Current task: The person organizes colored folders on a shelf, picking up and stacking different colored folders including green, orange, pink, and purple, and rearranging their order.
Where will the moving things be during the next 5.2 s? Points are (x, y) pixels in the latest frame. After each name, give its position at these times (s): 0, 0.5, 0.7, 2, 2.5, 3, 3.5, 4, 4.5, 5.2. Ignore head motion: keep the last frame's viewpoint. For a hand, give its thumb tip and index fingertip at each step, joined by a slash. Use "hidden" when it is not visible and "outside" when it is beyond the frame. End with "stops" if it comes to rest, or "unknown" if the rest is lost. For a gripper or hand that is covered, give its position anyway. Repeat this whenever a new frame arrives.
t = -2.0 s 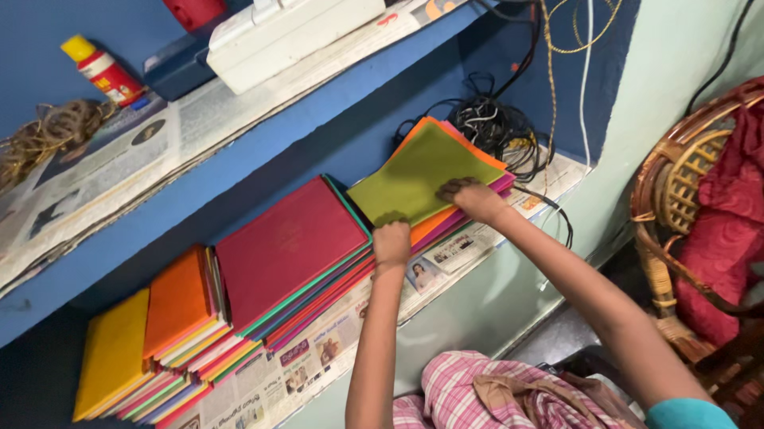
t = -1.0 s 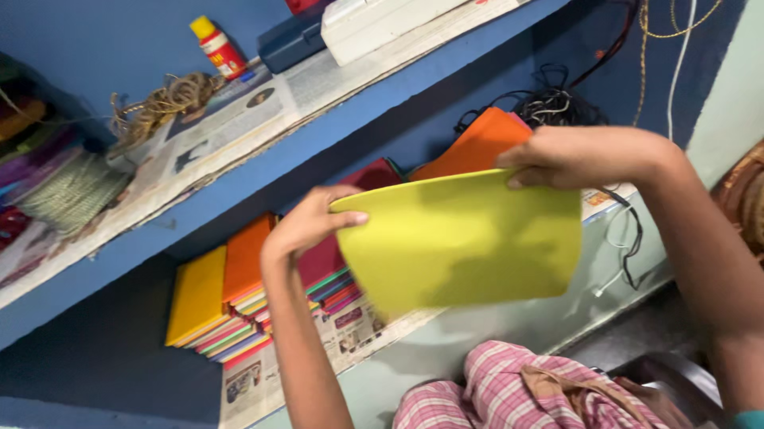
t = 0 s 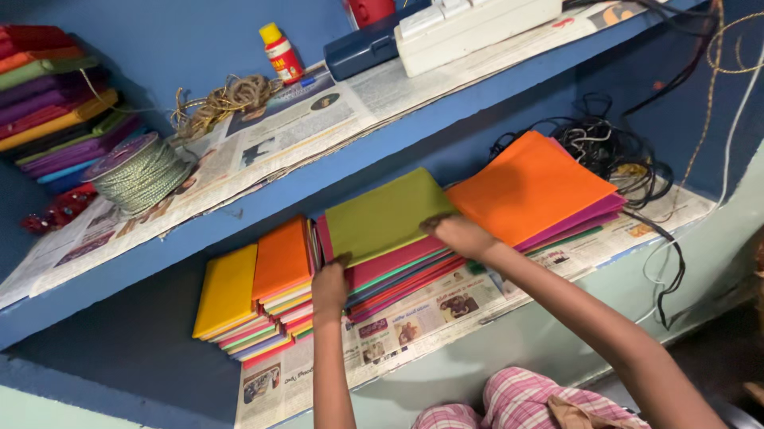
left hand: (337, 276)/(348, 256) (339, 294)/(338, 290) (334, 287)/(326, 274) (365, 285)/(361, 271) (383, 243)/(375, 234) (378, 239)/(363, 229) (373, 232)/(358, 221) (345, 236)/(325, 231) (450, 260)/(434, 235) (505, 225)/(503, 220)
right hand: (438, 232)/(423, 226) (450, 250)/(424, 238) (445, 253)/(424, 240) (408, 254)/(408, 238) (391, 249)/(391, 228) (392, 229)/(400, 207) (404, 210)/(402, 190) (407, 204)/(416, 195) (553, 227)/(538, 212) (565, 215)/(551, 210)

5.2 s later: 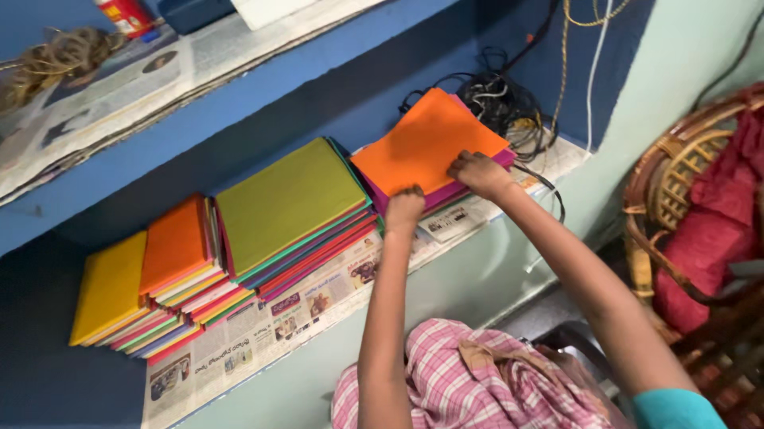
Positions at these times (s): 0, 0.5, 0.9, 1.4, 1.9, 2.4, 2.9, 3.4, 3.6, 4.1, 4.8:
orange folder: (430, 145) (423, 168) (364, 231) (250, 180) (249, 370) (189, 135) (258, 169) (275, 190) (276, 190) (271, 191) (275, 204)
left hand: (416, 193)/(414, 188) (346, 166)/(349, 155) (260, 191)/(265, 187) (189, 195)/(179, 177) (165, 353)/(175, 332) (114, 209)/(111, 194) (226, 234)/(227, 226) (237, 257)/(244, 251) (227, 269)/(237, 254) (231, 285)/(238, 265) (275, 199)/(267, 185)
right hand: (468, 180)/(456, 176) (498, 150)/(490, 133) (404, 145)/(402, 131) (307, 131)/(283, 119) (405, 264)/(380, 254) (293, 106)/(278, 97) (330, 163)/(324, 158) (360, 193)/(345, 187) (362, 195)/(344, 186) (366, 204)/(346, 194) (277, 194)/(275, 181)

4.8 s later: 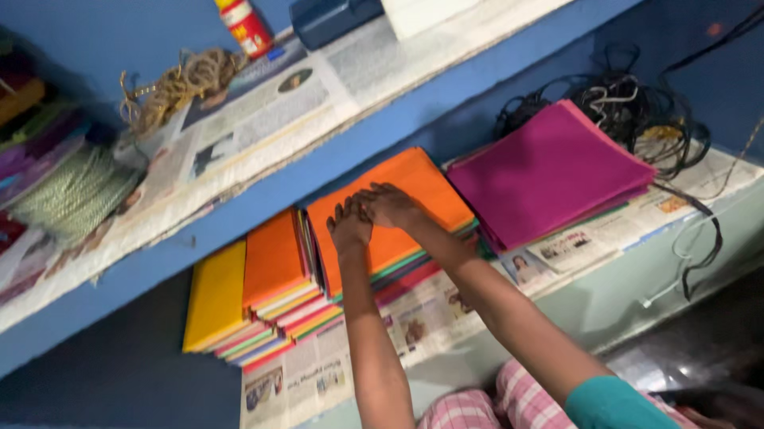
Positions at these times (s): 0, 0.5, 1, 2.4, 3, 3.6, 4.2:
purple folder: (549, 174) (549, 174) (549, 174) (613, 308) (367, 170) (374, 207) (375, 211)
left hand: (361, 211)/(352, 196) (331, 220)/(315, 213) (374, 223)/(356, 214) (510, 324)/(509, 307) (313, 234)/(312, 215) (331, 284)/(334, 278) (333, 292)/(330, 273)
right hand: (365, 207)/(361, 193) (390, 184)/(400, 161) (446, 220)/(443, 186) (690, 274)/(654, 265) (422, 178)/(399, 160) (439, 214)/(417, 209) (464, 217)/(433, 201)

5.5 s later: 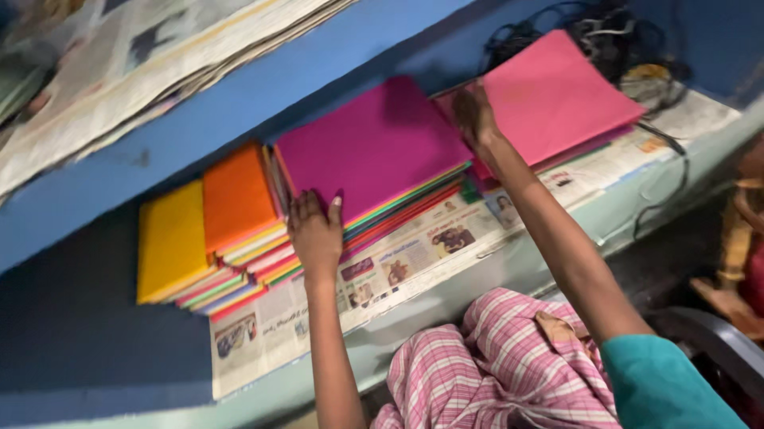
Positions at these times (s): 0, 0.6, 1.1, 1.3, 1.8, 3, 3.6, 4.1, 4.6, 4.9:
left hand: (338, 202)/(311, 194) (346, 199)/(318, 190) (357, 188)/(324, 178) (360, 193)/(332, 189) (361, 194)/(334, 186) (320, 180)/(297, 165) (312, 168)/(286, 154) (334, 228)/(317, 240) (527, 180)/(525, 169) (512, 167)/(511, 168)
right hand: (457, 90)/(427, 103) (468, 115)/(437, 119) (447, 160)/(442, 135) (466, 171)/(452, 170) (483, 192)/(479, 175) (390, 127)/(402, 95) (389, 117)/(407, 80) (514, 155)/(509, 142) (607, 153)/(600, 138) (606, 143)/(600, 132)

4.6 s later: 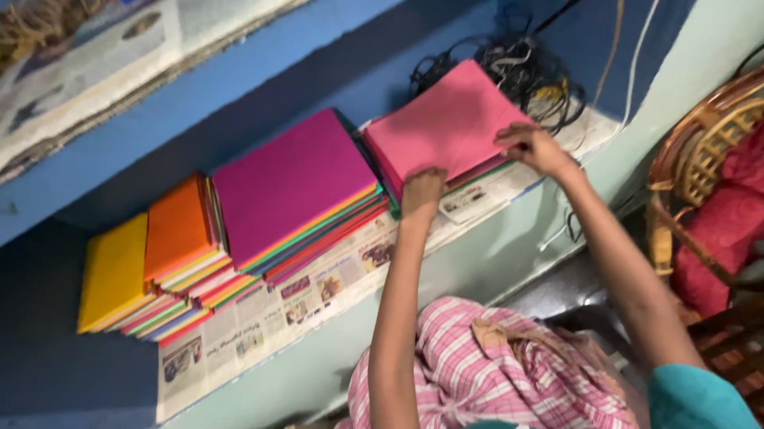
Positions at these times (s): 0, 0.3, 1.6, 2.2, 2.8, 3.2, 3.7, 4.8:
pink folder: (448, 124) (442, 127) (270, 127) (265, 199) (267, 201) (265, 197) (280, 194) (261, 195)
left hand: (444, 189)/(440, 179) (430, 179)/(430, 180) (197, 176)/(195, 169) (246, 261)/(243, 248) (249, 284)/(245, 246) (243, 267)/(248, 244) (247, 264)/(247, 246) (294, 205)/(287, 187)

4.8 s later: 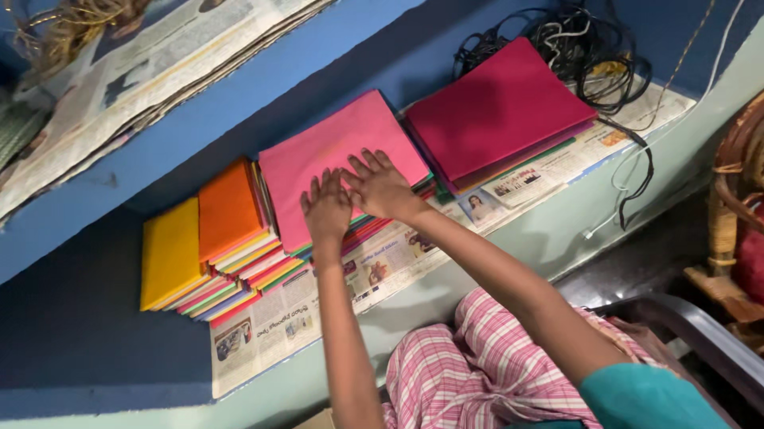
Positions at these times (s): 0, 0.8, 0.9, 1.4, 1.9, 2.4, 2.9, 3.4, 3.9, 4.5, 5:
left hand: (337, 189)/(331, 170) (321, 187)/(309, 172) (335, 170)/(324, 155) (340, 168)/(322, 158) (333, 170)/(314, 161) (336, 168)/(318, 157) (337, 166)/(319, 155) (325, 279)/(335, 267) (340, 318)/(341, 315) (355, 265)/(364, 255) (353, 220)/(360, 209)
right hand: (349, 196)/(343, 168) (355, 168)/(351, 145) (348, 178)/(337, 160) (375, 138)/(384, 114) (410, 159)/(429, 139) (384, 253)/(383, 256) (420, 238)/(422, 239) (366, 274)/(367, 273) (315, 277)/(312, 272) (393, 224)/(393, 224) (386, 203)/(388, 210)

